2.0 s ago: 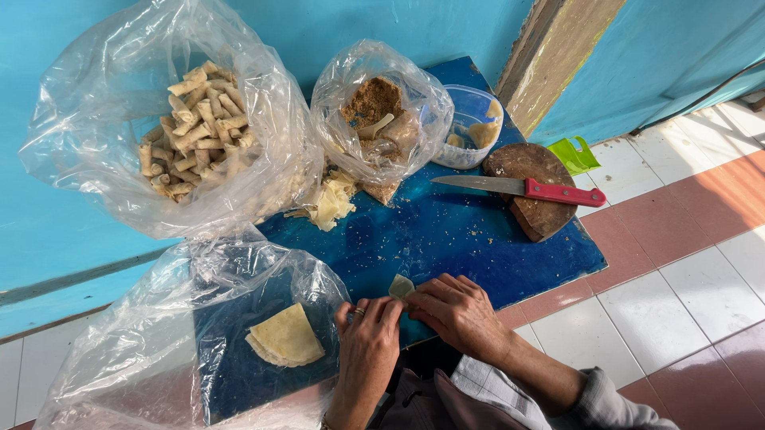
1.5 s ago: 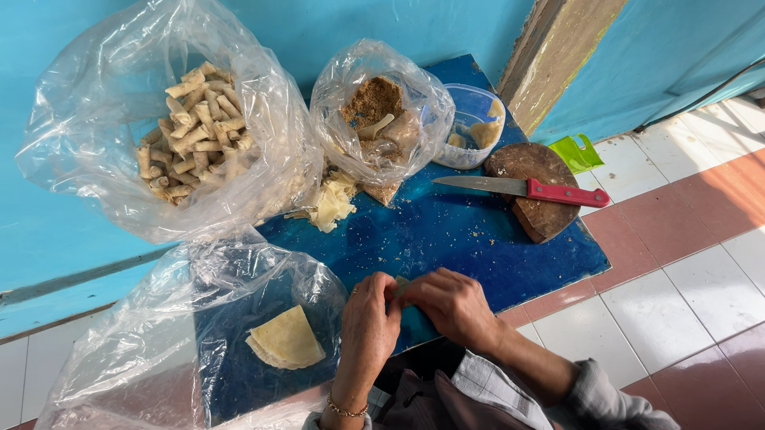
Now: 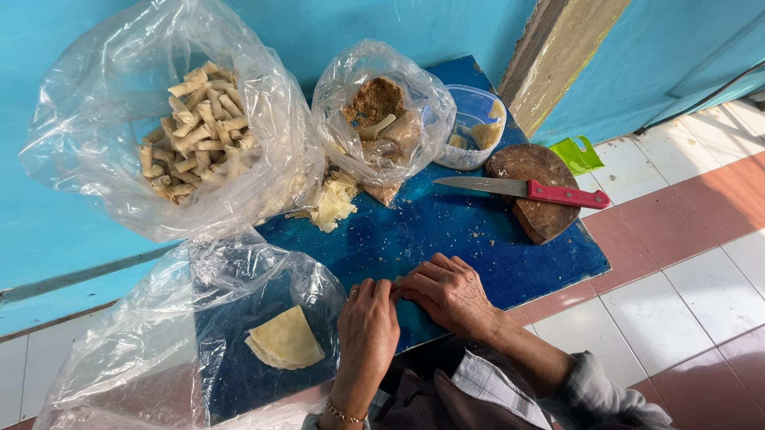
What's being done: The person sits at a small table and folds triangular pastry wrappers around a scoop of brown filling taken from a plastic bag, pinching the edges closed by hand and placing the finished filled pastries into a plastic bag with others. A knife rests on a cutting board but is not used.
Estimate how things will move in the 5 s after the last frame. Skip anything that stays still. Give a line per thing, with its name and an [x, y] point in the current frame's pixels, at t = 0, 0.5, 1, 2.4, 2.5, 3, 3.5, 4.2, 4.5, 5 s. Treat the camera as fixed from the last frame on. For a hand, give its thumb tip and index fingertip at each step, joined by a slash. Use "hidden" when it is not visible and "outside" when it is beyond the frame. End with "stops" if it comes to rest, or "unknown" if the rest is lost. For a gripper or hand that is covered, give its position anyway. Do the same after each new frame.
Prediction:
thin pastry wrapper: [286, 336] [286, 336] [286, 336] [281, 326] [280, 324] [320, 271] [401, 298] [414, 297] stops
left hand: [392, 299]/[388, 290] [391, 297]/[386, 274] [395, 282]/[389, 283] [286, 355]/[281, 345] [297, 352]/[289, 341] [297, 351]/[289, 340] [357, 348]/[348, 333] [410, 329]/[405, 314] stops
right hand: [404, 298]/[405, 290] [413, 296]/[399, 280] [402, 290]/[400, 271] [304, 329]/[298, 327] [302, 324]/[297, 320] [334, 250]/[329, 251] [439, 319]/[417, 305] [465, 174]/[463, 158] [470, 161]/[468, 143] [429, 294]/[397, 282]

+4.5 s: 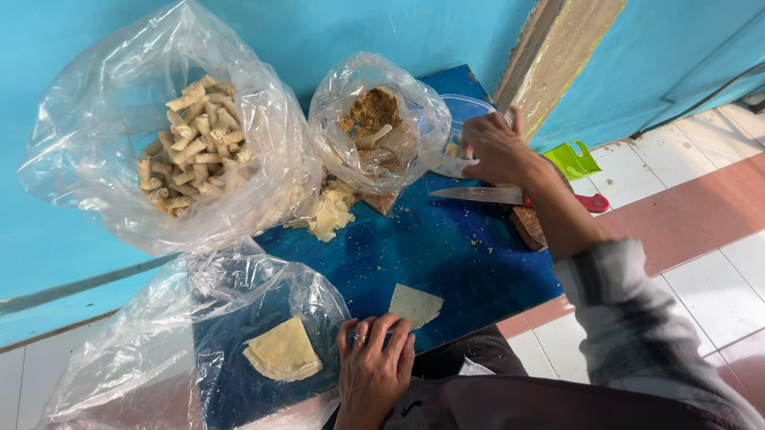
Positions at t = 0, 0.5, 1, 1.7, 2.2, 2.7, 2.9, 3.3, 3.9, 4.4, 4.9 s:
small pale plastic spoon: [373, 137] [373, 137] [373, 137] [379, 129] [372, 131] [379, 132] [366, 137] [380, 132] [421, 237] [411, 296] [413, 298]
left hand: [411, 337]/[406, 321] [410, 334]/[404, 320] [410, 334]/[405, 320] [410, 338]/[405, 324] [413, 337]/[408, 324] [410, 331]/[405, 318] [409, 332]/[404, 320] [412, 333]/[405, 320] [399, 324]/[397, 312] [405, 313]/[389, 280] [403, 318]/[388, 286]
right hand: [467, 168]/[464, 150] [427, 301]/[396, 289] [435, 299]/[405, 287] [382, 141]/[386, 135] [390, 123]/[390, 127] [400, 122]/[396, 128] [380, 130]/[378, 139] [401, 122]/[401, 120] [447, 227]/[437, 227] [439, 299]/[427, 286] [441, 301]/[430, 289]

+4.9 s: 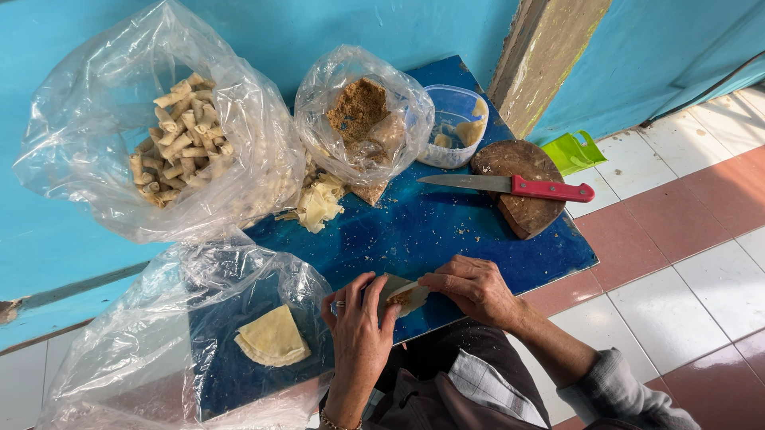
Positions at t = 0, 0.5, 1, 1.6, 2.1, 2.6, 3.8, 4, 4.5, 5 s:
thin pastry wrapper: [404, 295] [404, 295] [404, 295] [404, 295] [402, 297] [399, 294] [393, 289] [391, 287] stops
small pale plastic spoon: [404, 289] [408, 282] [375, 124] [358, 130] stops
left hand: [398, 310]/[382, 279] [391, 313]/[379, 285] [388, 327]/[375, 313] [389, 320]/[379, 314] [388, 316]/[379, 305] [404, 323]/[396, 307] [394, 308]/[390, 296] [391, 296]/[386, 296] [392, 305]/[387, 292] [389, 301]/[385, 285]
right hand: [434, 292]/[422, 280] [432, 274]/[424, 267] [397, 126]/[396, 116] [422, 275]/[427, 265] [428, 296]/[435, 287] [416, 314]/[418, 294] [400, 300]/[401, 290] [398, 295]/[399, 285] stops

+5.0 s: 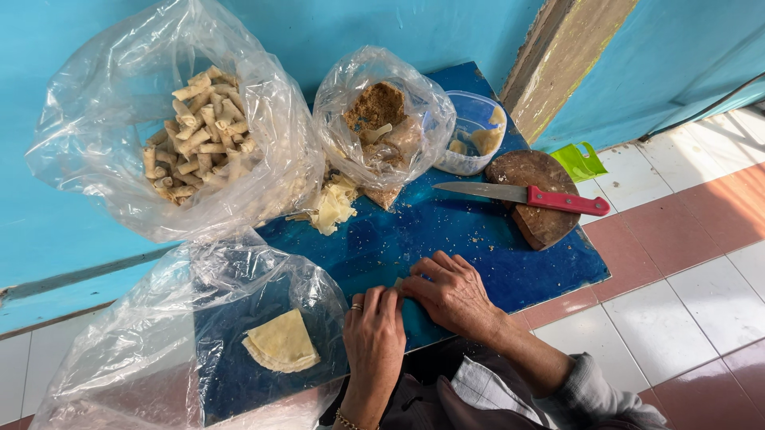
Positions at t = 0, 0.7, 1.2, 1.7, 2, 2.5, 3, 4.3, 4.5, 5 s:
thin pastry wrapper: [399, 287] [396, 286] [188, 142] hidden hidden hidden hidden hidden hidden hidden
thin pastry wrapper: [281, 339] [281, 339] [281, 339] [279, 332] [288, 321] [283, 317] [364, 258] [413, 288] stops
left hand: [395, 305]/[391, 288] [394, 286]/[389, 286] [269, 339]/[245, 325] [272, 332]/[266, 319] [288, 333]/[264, 320] [304, 334]/[290, 322] [291, 339]/[283, 327] [409, 319]/[400, 305] stops
right hand: [407, 296]/[404, 288] [404, 291]/[399, 273] [235, 146]/[180, 121] [296, 342]/[295, 327] [296, 309]/[298, 300] [295, 314]/[291, 296] [371, 244]/[366, 242] [477, 175]/[470, 161] stops

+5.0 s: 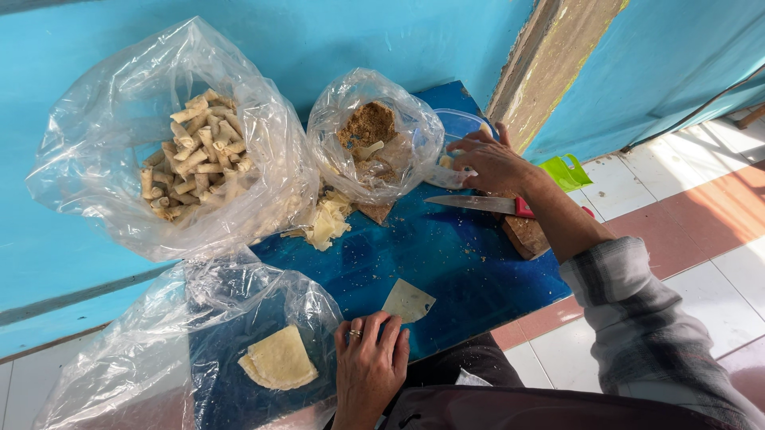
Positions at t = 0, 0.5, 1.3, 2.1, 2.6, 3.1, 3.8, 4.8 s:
small pale plastic spoon: [369, 149] [369, 149] [369, 149] [369, 149] [368, 146] [376, 146] [378, 144] [408, 215]
right hand: [465, 191]/[456, 177] [460, 191]/[453, 173] [436, 289]/[405, 272] [457, 279]/[423, 269] [379, 149]/[377, 147] [400, 139]/[392, 136] [398, 140]/[393, 134] [440, 207]/[430, 207]

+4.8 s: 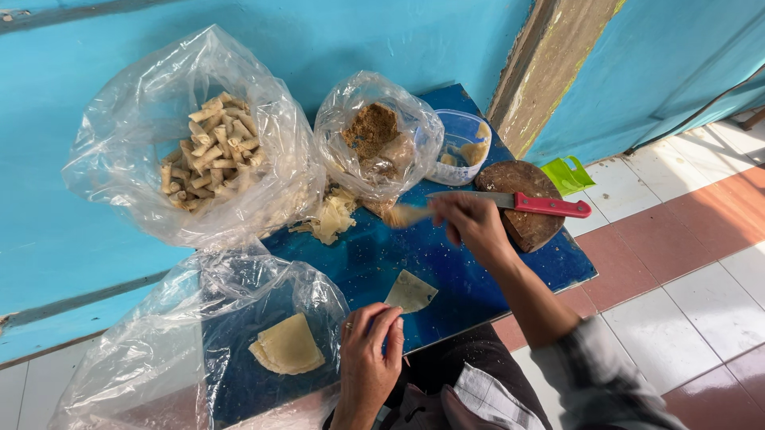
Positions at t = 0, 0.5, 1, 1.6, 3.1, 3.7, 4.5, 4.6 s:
small pale plastic spoon: [411, 214] [413, 285] [414, 288] [399, 160] [378, 153] stops
left hand: [399, 323]/[397, 310] [398, 314]/[398, 294] [406, 326]/[405, 307] [386, 329]/[378, 314] [405, 325]/[404, 309] [404, 318]/[405, 303] [400, 312]/[398, 298] [403, 313]/[400, 300]
right hand: [443, 206]/[433, 206] [442, 278]/[429, 272] [447, 279]/[434, 274] [427, 168]/[417, 159] [434, 305]/[437, 297] [418, 320]/[410, 301] [410, 306]/[408, 294] [410, 307]/[410, 299]

